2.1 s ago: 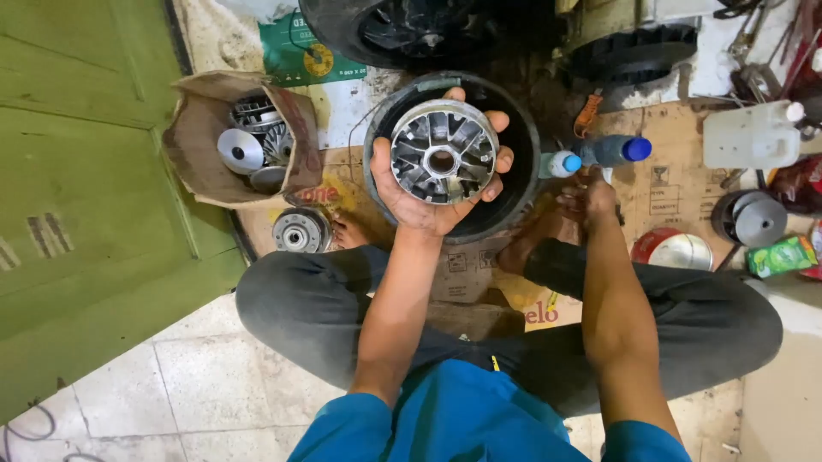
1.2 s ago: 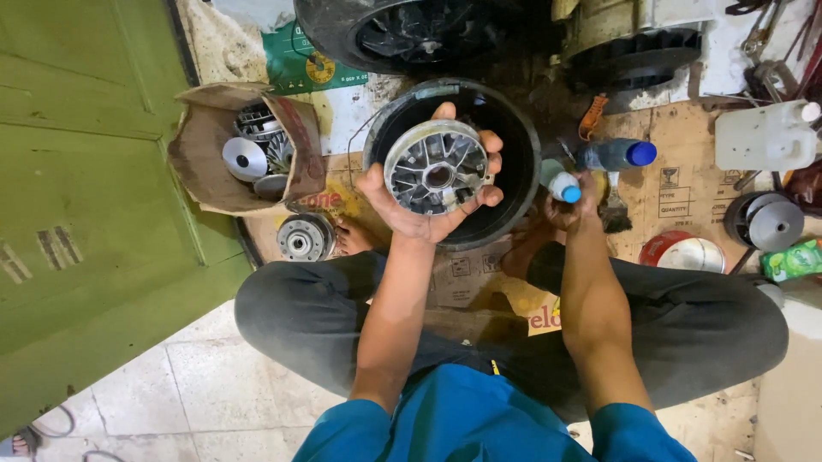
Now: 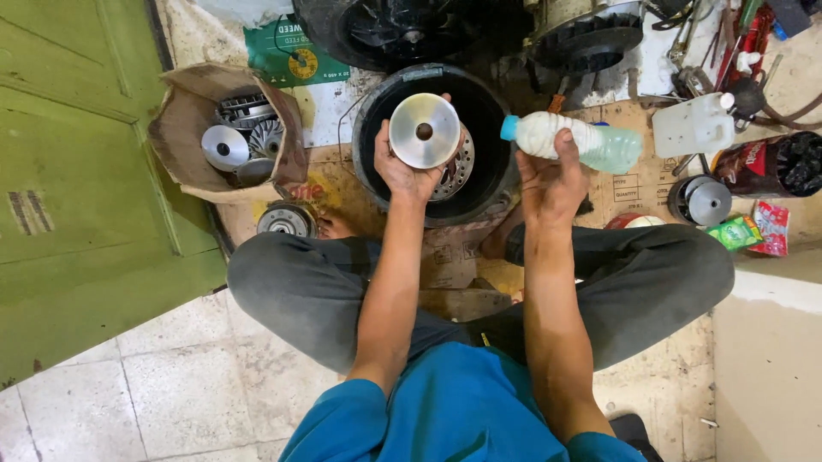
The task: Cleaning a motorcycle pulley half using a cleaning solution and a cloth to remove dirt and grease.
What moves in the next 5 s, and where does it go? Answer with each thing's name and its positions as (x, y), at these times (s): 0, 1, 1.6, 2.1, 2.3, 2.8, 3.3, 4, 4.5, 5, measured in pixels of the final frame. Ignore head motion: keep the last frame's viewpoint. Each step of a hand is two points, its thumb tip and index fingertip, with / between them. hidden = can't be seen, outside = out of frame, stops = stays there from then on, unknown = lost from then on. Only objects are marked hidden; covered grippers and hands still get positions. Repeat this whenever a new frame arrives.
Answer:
silver metal pulley half: (424, 131) (430, 133) (432, 136) (396, 123) (390, 124) (397, 123) (408, 125) (425, 121) (458, 104) (454, 112)
plastic squirt bottle with light blue cap: (573, 141) (574, 134) (562, 136) (528, 157) (527, 146) (540, 117) stops
small brown abrasive cloth: hidden hidden hidden hidden hidden hidden (492, 126) (490, 76) (508, 74) (475, 125)
left hand: (385, 107)/(411, 102) (394, 121)/(425, 95) (395, 124)/(425, 100) (356, 113)/(385, 89) (351, 115)/(378, 91) (360, 110)/(385, 91) (370, 110)/(398, 91) (374, 98)/(420, 73) (456, 91)/(448, 61) (460, 118)/(447, 74)
right hand: (577, 132)/(560, 136) (563, 130)/(576, 135) (566, 145)/(546, 154) (515, 162)/(530, 173) (517, 162)/(528, 171) (520, 143)/(534, 135) (489, 123)/(484, 120) (502, 91)/(492, 73) (502, 87)/(505, 82) (471, 136)/(470, 100)

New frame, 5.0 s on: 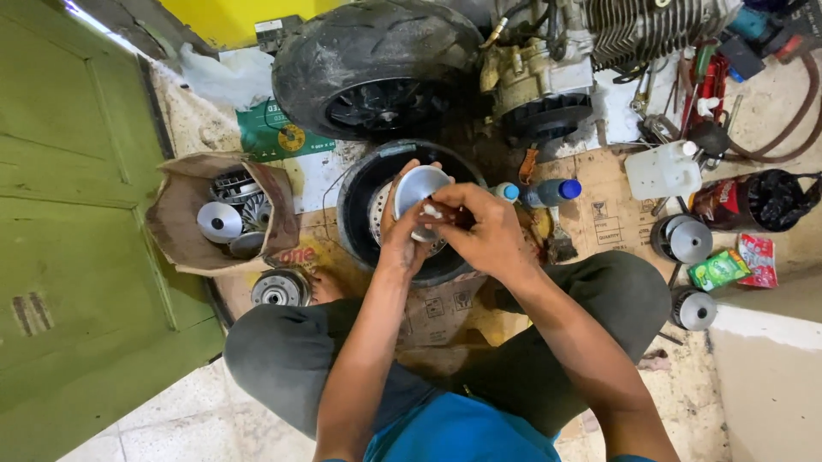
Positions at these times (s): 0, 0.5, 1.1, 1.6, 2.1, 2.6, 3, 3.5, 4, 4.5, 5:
silver metal pulley half: (423, 196) (418, 199) (429, 198) (441, 193) (431, 204) (427, 204) (432, 209) (425, 200) (421, 206) (426, 210) (415, 203)
small brown abrasive cloth: (439, 213) (434, 211) (447, 191) (449, 183) (431, 204) (427, 217) (437, 168) (423, 212) (423, 214) (434, 175) (407, 221)
left hand: (427, 204)/(414, 161) (426, 217)/(408, 161) (386, 180)/(424, 154) (403, 167)/(443, 151) (404, 174)/(445, 181) (408, 176)/(432, 183) (419, 166)/(440, 172) (401, 186)/(423, 180) (401, 189)/(421, 185) (403, 172)/(430, 165) (398, 171)/(428, 164)
right hand: (438, 222)/(432, 193) (430, 220)/(430, 209) (438, 196)/(467, 210) (434, 192)/(454, 190) (422, 198)/(453, 218) (411, 203)/(435, 215) (439, 171)/(433, 161) (405, 200)/(424, 209) (412, 211)/(426, 216) (435, 178)/(427, 161) (398, 223)/(413, 224)

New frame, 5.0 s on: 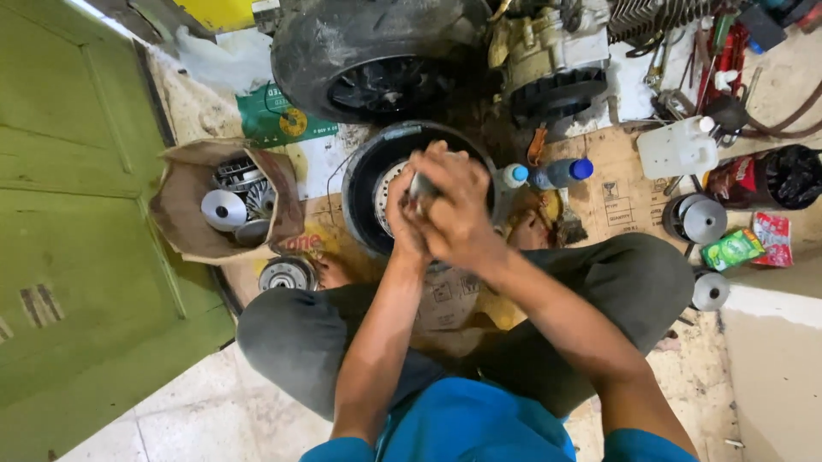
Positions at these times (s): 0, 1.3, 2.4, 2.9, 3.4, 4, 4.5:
small brown abrasive cloth: (416, 205) (441, 169) (427, 191) (435, 177) (434, 192) (439, 154) (433, 185)
left hand: (407, 154)/(437, 146) (406, 164)/(424, 166) (397, 157)/(422, 154) (406, 170)/(442, 146) (409, 175)/(426, 172) (419, 171)/(444, 167) (401, 178)/(422, 181)
right hand: (407, 208)/(422, 209) (419, 187)/(433, 196) (417, 191)/(436, 206) (435, 175)/(436, 174) (437, 189)/(431, 179) (446, 160)/(451, 171) (422, 186)/(440, 190)

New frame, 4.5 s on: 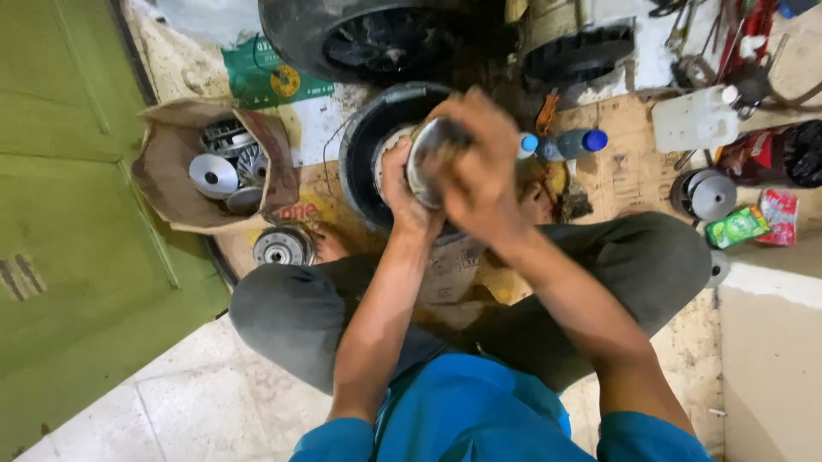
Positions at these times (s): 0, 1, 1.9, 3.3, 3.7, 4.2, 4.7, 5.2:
small brown abrasive cloth: (439, 154) (447, 134) (448, 144) (452, 138) (418, 185) (455, 124) (443, 156) (435, 177)
left hand: (404, 146)/(427, 149) (411, 142)/(444, 117) (405, 143)/(438, 110) (415, 155)/(442, 120) (410, 154)/(445, 122) (402, 137)/(431, 116) (406, 153)/(429, 136) (393, 139)/(429, 118)
right hand: (427, 154)/(447, 159) (456, 130)/(461, 134) (445, 136)/(451, 137) (454, 146)/(454, 122) (418, 188)/(429, 188) (452, 127)/(458, 134) (434, 155)/(448, 158) (425, 177)/(432, 174)

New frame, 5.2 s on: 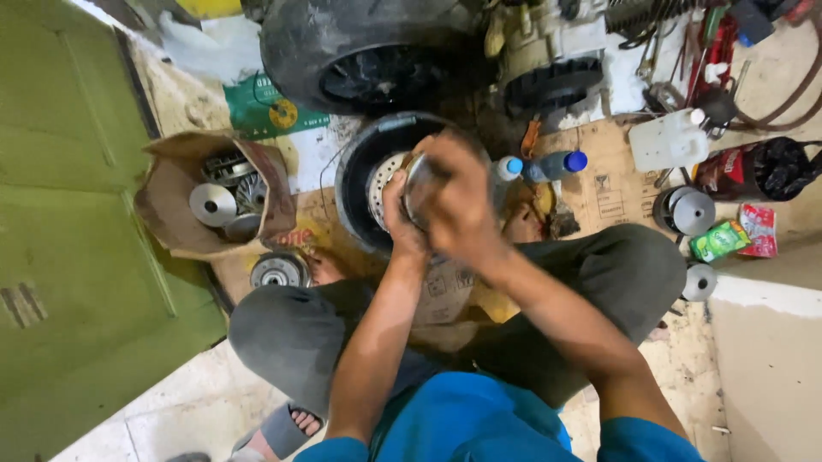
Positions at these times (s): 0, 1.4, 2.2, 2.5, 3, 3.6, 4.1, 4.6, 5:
small brown abrasive cloth: (425, 196) (442, 136) (411, 201) (409, 200) (434, 156) (437, 150) (437, 167) (416, 202) (431, 184)
left hand: (385, 163)/(419, 144) (397, 184)/(419, 145) (389, 177)/(405, 143) (395, 178)/(412, 141) (406, 182)/(419, 146) (402, 188)/(417, 149) (396, 188)/(418, 145) (404, 189)/(417, 150) (396, 185)/(416, 145)
right hand: (415, 196)/(423, 193) (446, 138)/(439, 127) (403, 198)/(417, 201) (399, 197)/(413, 200) (434, 157)/(433, 153) (433, 151)/(437, 154) (431, 161)/(445, 169) (408, 193)/(414, 203) (424, 172)/(439, 188)

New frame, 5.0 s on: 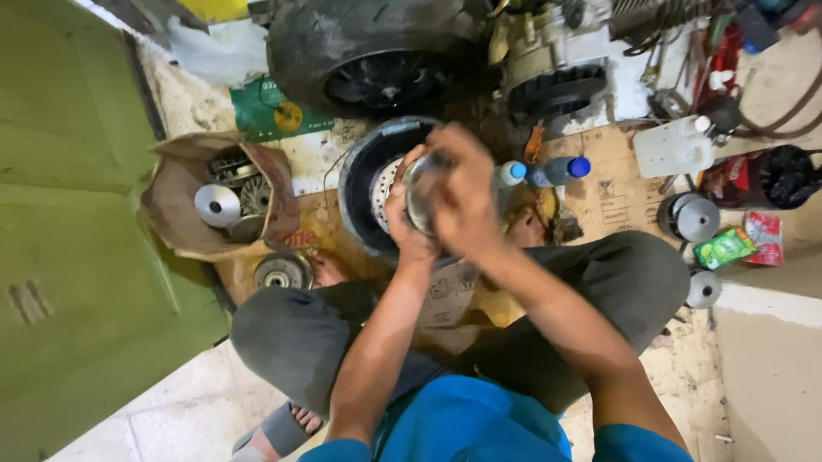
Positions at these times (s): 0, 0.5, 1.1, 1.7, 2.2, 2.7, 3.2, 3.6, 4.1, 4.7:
small brown abrasive cloth: (434, 189) (432, 186) (428, 197) (420, 203) (449, 141) (452, 181) (457, 188) (436, 191) (432, 149) (430, 181)
left hand: (400, 189)/(420, 150) (396, 191)/(415, 151) (406, 192)/(427, 157) (398, 187)/(422, 158) (392, 188)/(420, 149) (370, 196)/(400, 128) (388, 180)/(430, 132) (406, 165)/(444, 144) (414, 170)/(439, 144) (405, 165)/(431, 156)
right hand: (427, 177)/(442, 193) (428, 181)/(432, 196) (423, 182)/(429, 196) (427, 183)/(439, 193) (450, 140)/(464, 145) (451, 184)/(463, 180) (464, 188)/(460, 171) (442, 187)/(450, 190) (441, 148)/(453, 170) (429, 172)/(448, 187)

